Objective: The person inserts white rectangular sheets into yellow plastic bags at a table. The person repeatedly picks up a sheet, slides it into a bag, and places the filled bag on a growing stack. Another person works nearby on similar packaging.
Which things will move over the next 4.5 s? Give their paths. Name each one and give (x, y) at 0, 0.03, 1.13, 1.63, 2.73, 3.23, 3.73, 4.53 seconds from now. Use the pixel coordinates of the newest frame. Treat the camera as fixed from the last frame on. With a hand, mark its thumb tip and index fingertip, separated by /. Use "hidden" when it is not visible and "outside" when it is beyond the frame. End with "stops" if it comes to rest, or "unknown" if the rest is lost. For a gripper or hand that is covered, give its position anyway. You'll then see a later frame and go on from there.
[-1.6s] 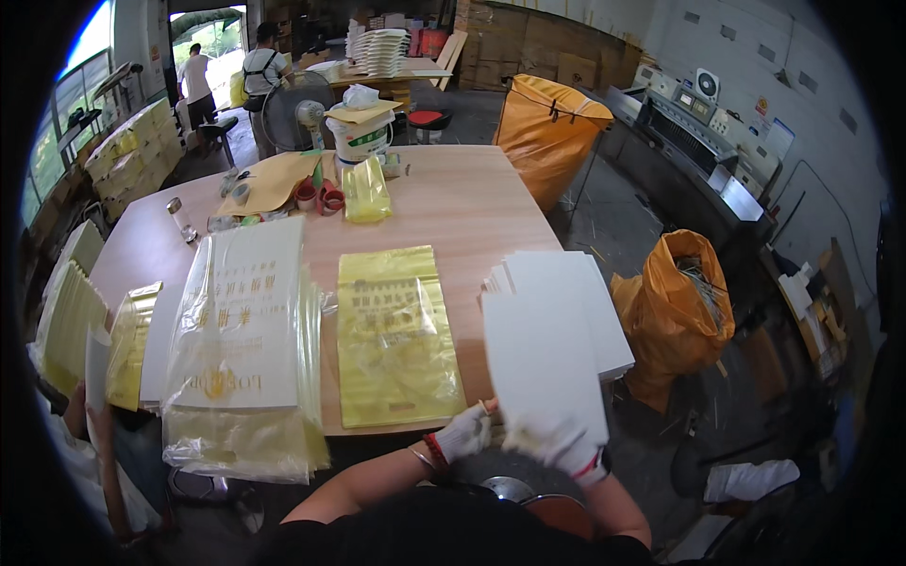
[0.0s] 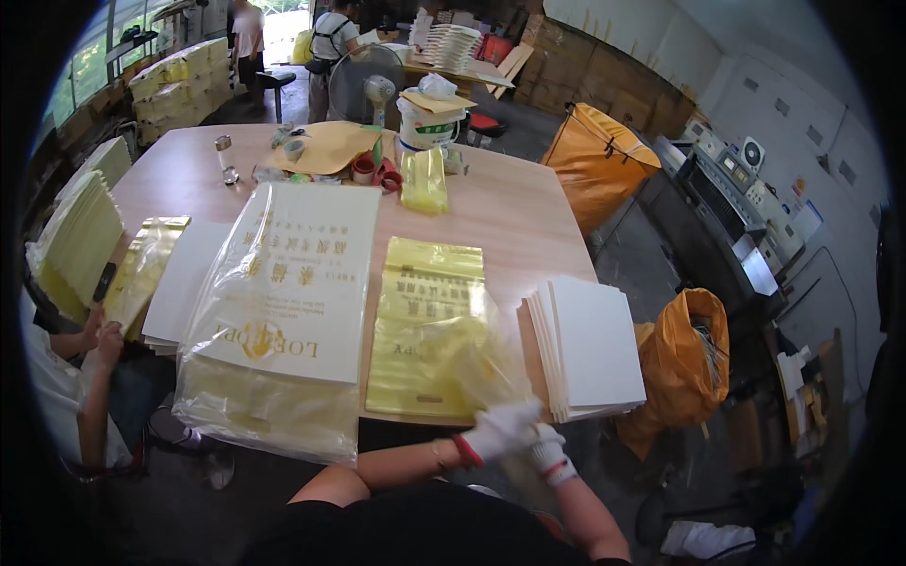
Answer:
yellow printed plastic bag: (478, 371) (485, 374) (452, 408) (452, 395) (286, 309) stops
white rectangular sheet: (510, 417) (513, 420) (453, 404) (454, 380) (295, 279) stops
yellow printed plastic bag: (425, 311) (425, 311) (425, 311) (425, 311) (425, 311) (432, 325) (441, 316) (450, 338)
white rectangular sheet: (597, 340) (597, 340) (597, 340) (597, 340) (597, 340) (597, 340) (597, 340) (577, 382)
left hand: (535, 426)/(533, 414) (535, 426)/(535, 414) (404, 478)/(394, 462) (412, 446)/(413, 446) (432, 402)/(429, 394) (424, 360)/(426, 362) (473, 342)/(474, 322) (531, 411)/(539, 412)
right hand: (514, 440)/(519, 425) (512, 436)/(519, 420) (498, 486)/(513, 453) (506, 452)/(508, 441) (478, 443)/(473, 440) (450, 389)/(455, 379) (461, 370)/(463, 366) (558, 426)/(556, 413)

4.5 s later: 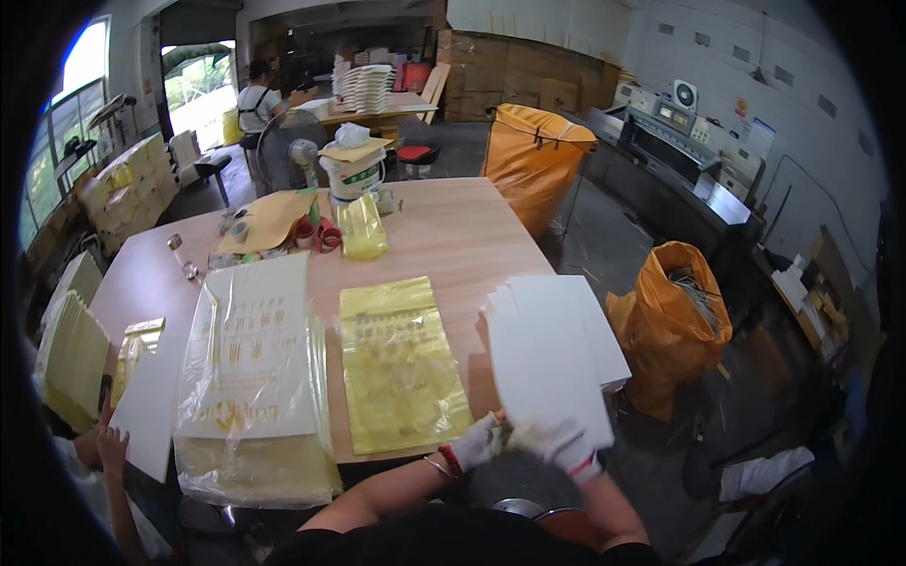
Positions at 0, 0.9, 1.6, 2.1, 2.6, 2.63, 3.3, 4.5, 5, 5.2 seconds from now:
yellow printed plastic bag: (408, 371) (440, 385) (426, 376) (426, 425) (425, 411) (425, 411) (254, 372) stops
white rectangular sheet: (546, 379) (497, 429) (443, 444) (431, 432) (424, 401) (424, 402) (255, 346) stops
yellow printed plastic bag: hidden (375, 322) (375, 322) (375, 322) (375, 322) (375, 322) (375, 322) (390, 346) (394, 350) (396, 362)
white rectangular sheet: (580, 308) (580, 308) (580, 308) (580, 308) (580, 308) (580, 308) (580, 308) (580, 308) (573, 327) (557, 342)
left hand: (510, 419)/(521, 418) (499, 429)/(499, 412) (390, 407)/(384, 403) (397, 500)/(403, 489) (406, 469)/(405, 466) (409, 468)/(408, 465) (252, 489)/(251, 474) (425, 368)/(421, 351) (450, 411)/(453, 400) (504, 420)/(516, 421)
right hand: (543, 426)/(538, 415) (495, 441)/(494, 426) (485, 407)/(483, 382) (499, 502)/(487, 478) (494, 448)/(486, 448) (483, 448)/(473, 446) (382, 475)/(370, 468) (424, 406)/(419, 393) (569, 374)/(577, 360) (556, 400)/(562, 395)

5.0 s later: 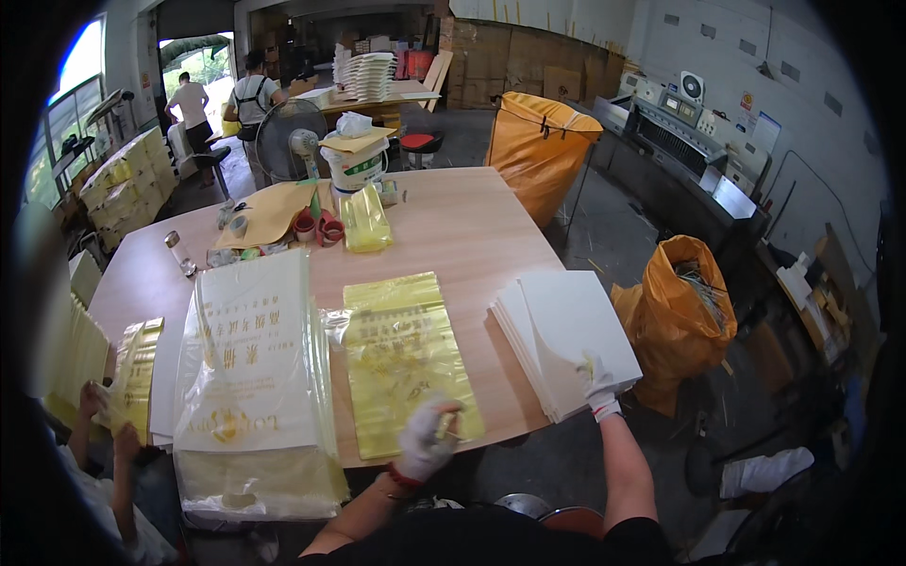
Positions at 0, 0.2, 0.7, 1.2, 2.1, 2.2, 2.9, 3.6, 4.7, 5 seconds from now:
yellow printed plastic bag: (396, 361) (398, 369) (403, 382) (447, 385) (430, 410) (428, 425) (430, 409) (246, 386) stops
white rectangular sheet: (580, 325) (565, 343) (530, 399) (482, 419) (429, 440) (428, 435) (428, 399) (245, 358) stops
yellow printed plastic bag: hidden hidden hidden (380, 320) (380, 320) (380, 320) (380, 320) (380, 320) (398, 355) (402, 356)
left hand: (457, 419)/(460, 409) (512, 424)/(524, 423) (510, 481)/(506, 451) (501, 424)/(495, 413) (384, 458)/(376, 446) (391, 491)/(388, 477) (413, 484)/(413, 482) (350, 492)/(347, 483) (423, 368)/(419, 348) (410, 388)/(400, 363)
right hand: (576, 372)/(583, 357) (563, 400)/(569, 394) (522, 444)/(519, 431) (491, 427)/(494, 412) (485, 451)/(489, 416) (496, 481)/(493, 448) (475, 458)/(463, 452) (416, 487)/(409, 483) (424, 412)/(421, 403) (542, 410)/(545, 382)

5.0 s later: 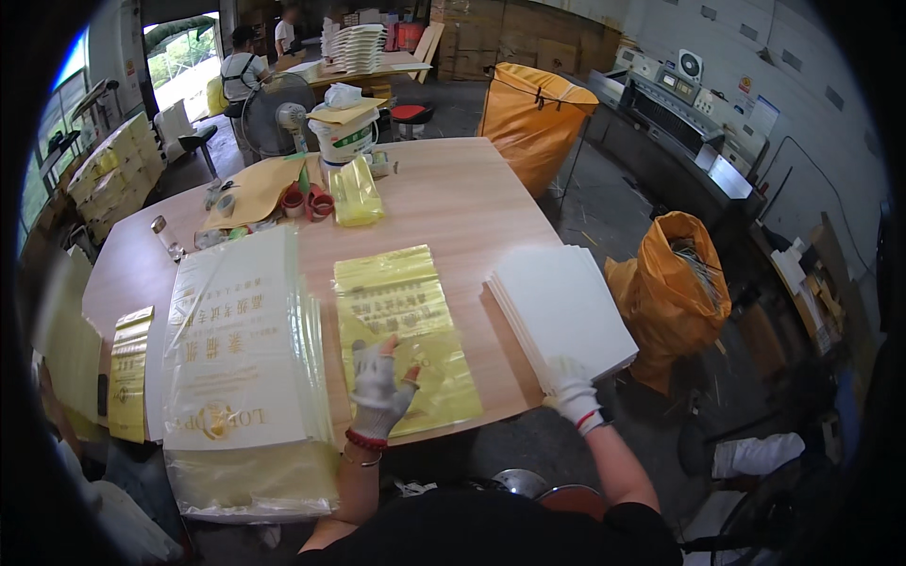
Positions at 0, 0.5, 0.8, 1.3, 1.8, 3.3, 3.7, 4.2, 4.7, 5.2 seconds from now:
yellow printed plastic bag: (401, 333) (403, 354) (410, 367) (432, 364) (415, 332) (430, 375) (442, 431) (450, 404) (241, 365) (240, 365)
white rectangular sheet: (569, 311) (544, 381) (528, 388) (489, 410) (447, 401) (438, 424) (438, 421) (447, 393) (237, 331) (238, 337)
yellow printed plastic bag: hidden hidden hidden (369, 310) (369, 310) (369, 310) (369, 310) (369, 310) (369, 310) (387, 352)
left hand: (409, 367)/(400, 341) (503, 410)/(516, 405) (499, 454)/(498, 428) (477, 393)/(474, 371) (400, 377)/(391, 363) (385, 423)/(376, 422) (407, 509)/(410, 495) (424, 468)/(423, 467) (179, 463)/(181, 458) (420, 411)/(412, 406)
right hand: (542, 388)/(547, 360) (541, 433)/(542, 422) (546, 421)/(533, 410) (491, 423)/(489, 407) (473, 346)/(479, 340) (483, 422)/(499, 388) (505, 500)/(502, 471) (515, 435)/(512, 430) (317, 475)/(309, 478) (460, 460)/(457, 456)

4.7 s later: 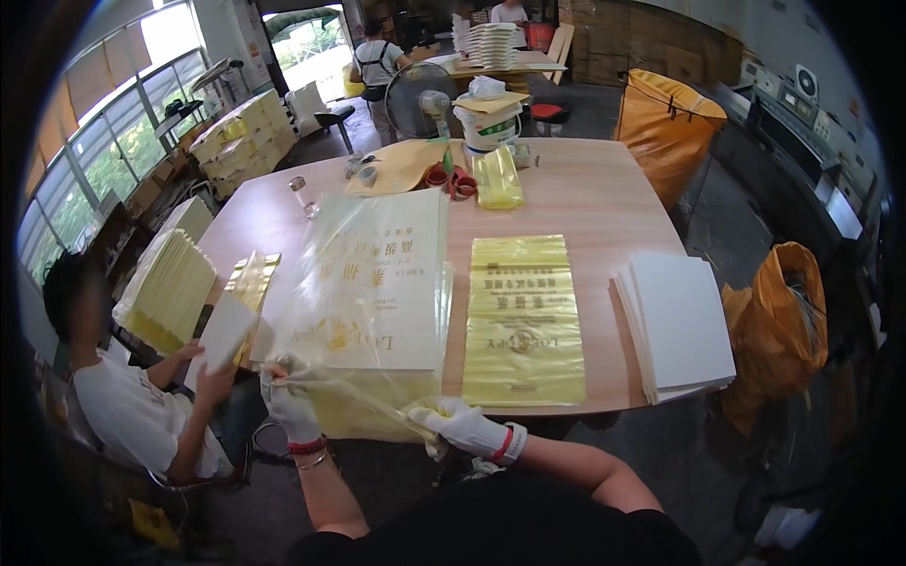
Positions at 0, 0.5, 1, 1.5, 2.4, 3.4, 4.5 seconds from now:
yellow printed plastic bag: (524, 318) (521, 317) (523, 322) (529, 304) (537, 333) (523, 317) (536, 378)
white rectangular sheet: (681, 320) (681, 320) (681, 320) (681, 320) (632, 401) (540, 392) (536, 367)
left hand: (279, 384)/(284, 380) (526, 391)/(520, 385) (497, 334)/(497, 336) (551, 338)/(548, 312) (583, 441)/(593, 419) (512, 359)/(516, 343) (525, 425)/(522, 421)
right hand: (420, 417)/(410, 420) (550, 445)/(547, 442) (549, 383)/(566, 367) (554, 382)/(551, 368) (668, 422)/(650, 422) (583, 345)/(586, 337) (581, 430)/(572, 426)

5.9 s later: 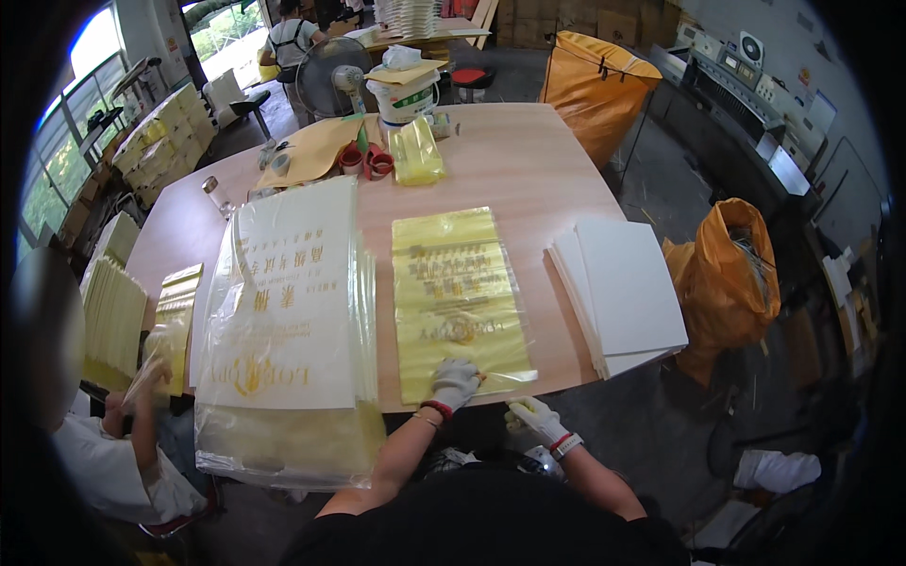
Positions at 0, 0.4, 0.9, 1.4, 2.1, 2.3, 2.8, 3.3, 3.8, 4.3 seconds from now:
yellow printed plastic bag: (460, 304) (456, 306) (452, 300) (472, 314) (467, 323) (456, 310) (469, 302) (475, 369) (473, 371) (315, 323)
white rectangular sheet: (630, 286) (630, 286) (630, 286) (638, 282) (610, 350) (536, 381) (498, 376) (475, 389) (469, 356) (301, 297)
left hand: (480, 374)/(472, 376) (422, 309)/(430, 313) (487, 337)/(483, 308) (565, 392)/(569, 385) (543, 411)/(536, 364) (492, 326)/(481, 312) (496, 353)/(491, 352) (437, 428)/(428, 422) (432, 441)/(432, 438) (233, 456)/(256, 455)
right hand: (512, 407)/(507, 405) (519, 358)/(527, 350) (493, 381)/(487, 370) (638, 317)/(638, 322) (584, 404)/(592, 390) (572, 424)/(572, 412) (532, 327)/(537, 314) (544, 425)/(546, 390) (549, 448)/(549, 423) (427, 385)/(410, 380)

